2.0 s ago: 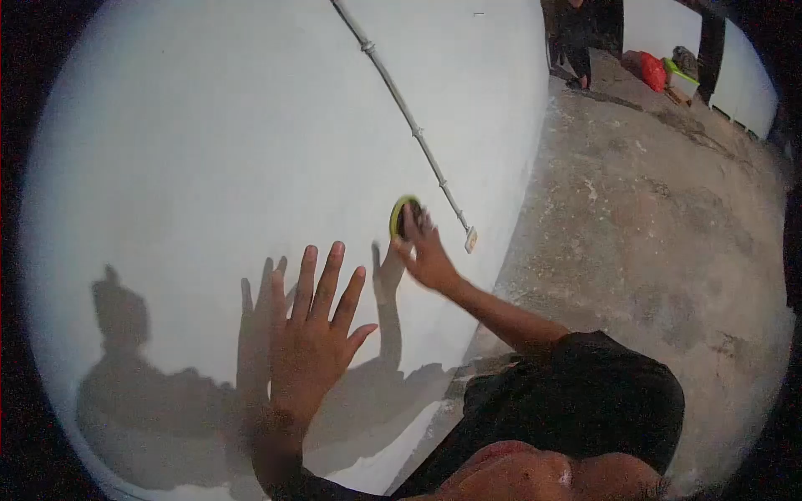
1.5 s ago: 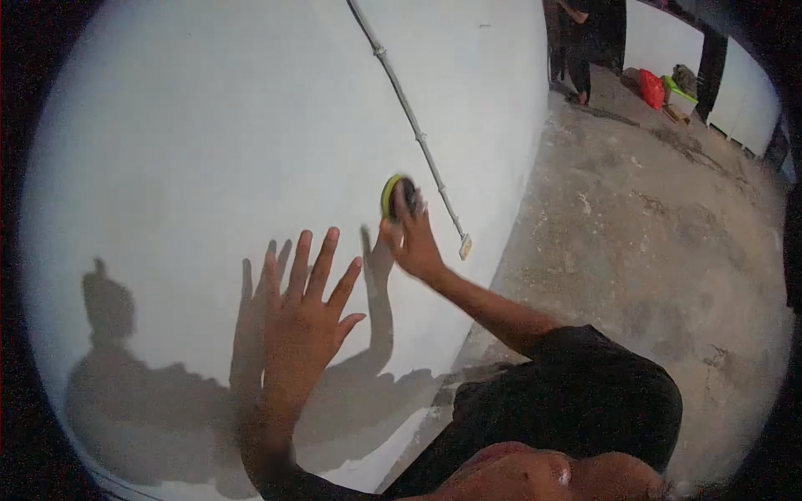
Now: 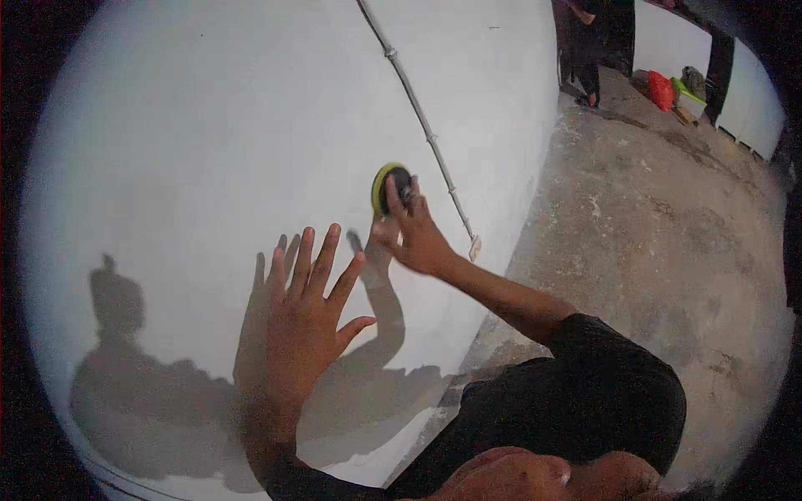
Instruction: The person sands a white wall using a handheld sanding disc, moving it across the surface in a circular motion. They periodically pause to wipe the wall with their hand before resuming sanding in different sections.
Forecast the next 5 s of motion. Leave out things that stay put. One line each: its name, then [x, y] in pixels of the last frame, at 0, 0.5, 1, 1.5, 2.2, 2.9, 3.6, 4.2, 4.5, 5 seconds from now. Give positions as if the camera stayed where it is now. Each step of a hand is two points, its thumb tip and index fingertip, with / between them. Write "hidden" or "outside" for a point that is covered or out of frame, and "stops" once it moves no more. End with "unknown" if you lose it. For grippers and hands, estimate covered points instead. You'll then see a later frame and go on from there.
black and yellow sanding disc: [392, 190] [405, 149] [381, 161] [374, 109] [338, 68] [341, 27] [413, 156] [457, 231] [447, 223] [458, 237]
right hand: [376, 231]/[393, 179] [382, 188]/[401, 144] [374, 212]/[380, 158] [365, 178]/[358, 120] [336, 138]/[331, 67] [326, 78]/[331, 12] [398, 204]/[408, 153] [445, 246]/[461, 221] [438, 242]/[450, 216] [453, 245]/[460, 234]

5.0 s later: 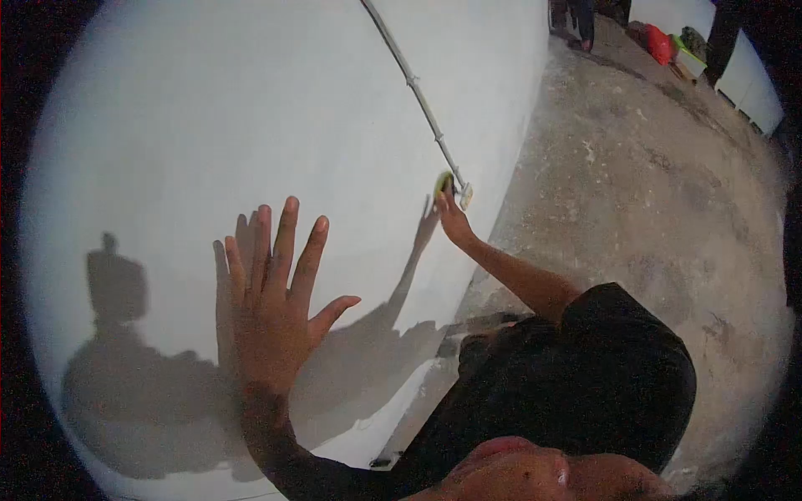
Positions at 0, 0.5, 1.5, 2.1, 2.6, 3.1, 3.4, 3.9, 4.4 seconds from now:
black and yellow sanding disc: [445, 188] [449, 196] [432, 207] [425, 212] [412, 230] [414, 224] [404, 225] [404, 222] [375, 267]
right hand: [440, 197]/[447, 184] [450, 185]/[448, 185] [436, 198]/[430, 201] [427, 208]/[420, 206] [412, 235]/[422, 219] [413, 225]/[421, 209] [401, 237]/[412, 214] [410, 258]/[404, 219] [407, 290]/[374, 291]

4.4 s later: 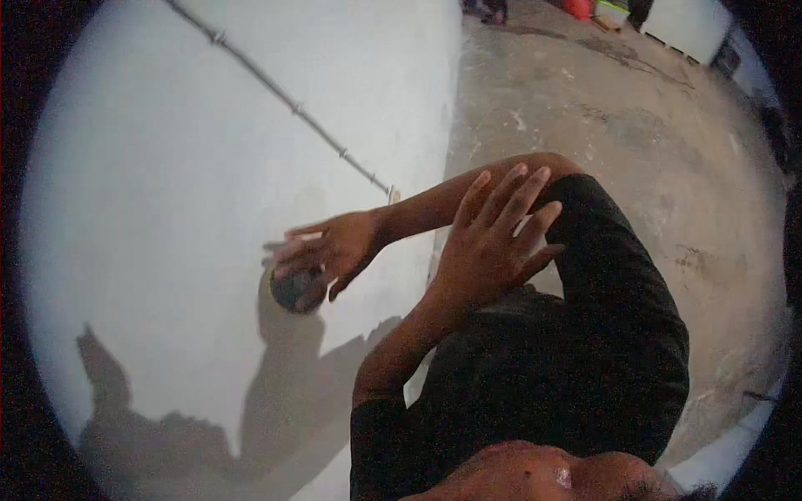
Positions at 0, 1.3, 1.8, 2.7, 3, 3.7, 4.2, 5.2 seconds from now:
black and yellow sanding disc: [298, 287] [334, 160] [283, 266] [229, 226] [225, 259] [246, 286] [411, 251] [403, 185]
left hand: [556, 252]/[554, 205] [576, 492]/[597, 471] [401, 343]/[383, 322] [272, 397]/[250, 387] [283, 389]/[252, 382] [318, 397]/[286, 389] [381, 324]/[359, 310] [679, 282]/[652, 269]
right hand: [334, 301]/[301, 309] [384, 168]/[339, 186] [316, 271]/[288, 293] [248, 259]/[224, 223] [243, 290]/[221, 252] [263, 318]/[245, 277] [415, 249]/[411, 238] [404, 187]/[395, 186]

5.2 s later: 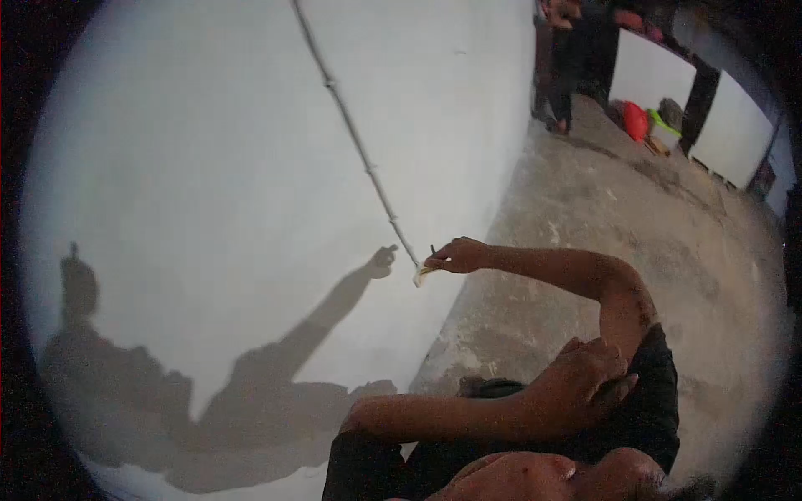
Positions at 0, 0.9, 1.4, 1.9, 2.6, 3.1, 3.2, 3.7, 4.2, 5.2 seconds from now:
black and yellow sanding disc: [432, 266] [406, 297] [409, 280] [379, 311] [372, 439] [368, 423] [365, 430] [382, 296] [345, 242] [357, 214]
left hand: [628, 384]/[610, 374] outside outside outside outside outside outside [392, 459]/[360, 394] [317, 353]/[295, 333] [381, 320]/[357, 307]
right hand: [433, 267]/[426, 264] [399, 304]/[399, 297] [401, 284]/[407, 277] [373, 325]/[375, 314] [348, 440]/[372, 430] [351, 425]/[374, 418] [345, 435]/[372, 425] [380, 314]/[370, 300] [337, 282]/[350, 236] [351, 254]/[350, 215]

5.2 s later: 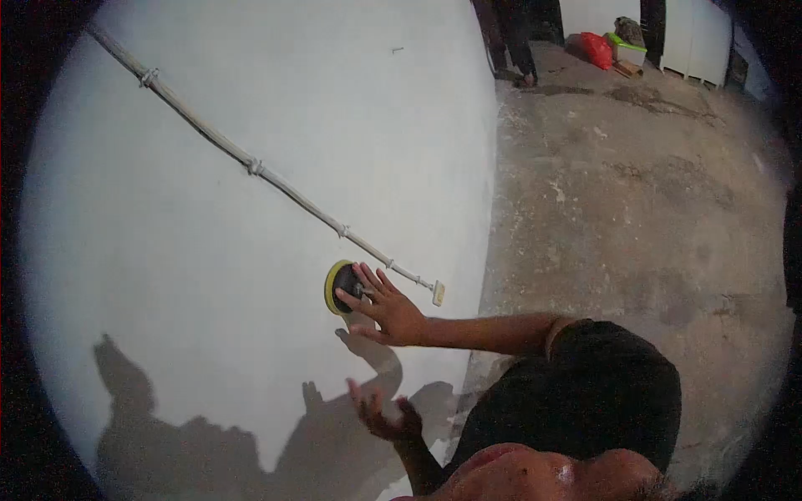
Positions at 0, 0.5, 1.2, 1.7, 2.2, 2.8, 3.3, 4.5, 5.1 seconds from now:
black and yellow sanding disc: [343, 288] [442, 366] [448, 384] [443, 380] [510, 348] [407, 302] [390, 213] [360, 182] [262, 271]
left hand: [400, 396]/[374, 389] [535, 426]/[543, 375] [519, 470]/[536, 423] [500, 421]/[494, 392] [415, 435]/[388, 417] [349, 417]/[322, 383] [307, 358]/[311, 319] [322, 348]/[299, 283] [290, 364]/[236, 292]
right hand: [352, 330]/[336, 293] [447, 343]/[437, 320] [467, 353]/[469, 335] [462, 358]/[463, 343] [511, 343]/[508, 343] [409, 301]/[413, 288] [387, 224]/[396, 201] [363, 203]/[364, 169] [287, 329]/[254, 290]

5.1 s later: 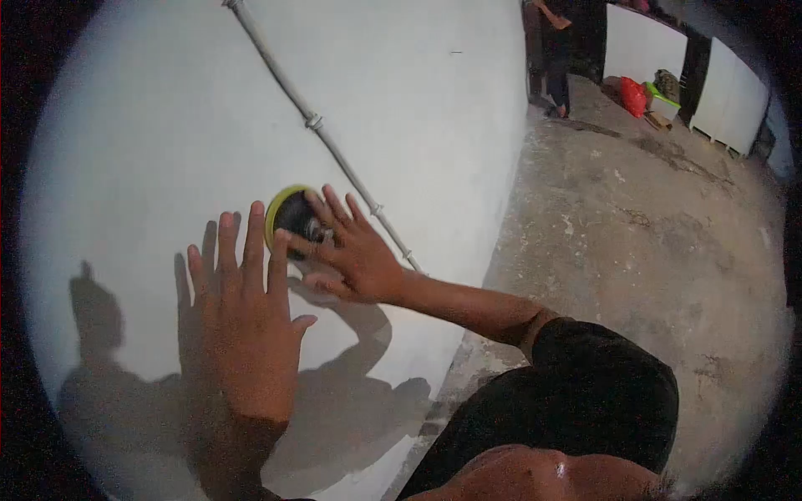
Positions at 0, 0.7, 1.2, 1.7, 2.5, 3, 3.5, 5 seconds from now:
black and yellow sanding disc: [297, 223] [304, 226] [275, 216] [257, 203] [263, 185] [285, 228] [277, 239] [383, 389]
left hand: [308, 321]/[274, 232] [331, 318]/[313, 236] [329, 323]/[302, 233] [310, 311]/[286, 217] [305, 319]/[290, 224] [310, 322]/[297, 223] [311, 315]/[292, 224] [361, 448]/[321, 445]
right hand: [308, 287]/[284, 240] [312, 283]/[296, 232] [291, 285]/[275, 224] [279, 282]/[259, 213] [267, 261]/[248, 194] [297, 297]/[275, 245] [298, 313]/[273, 251] [391, 385]/[383, 380]

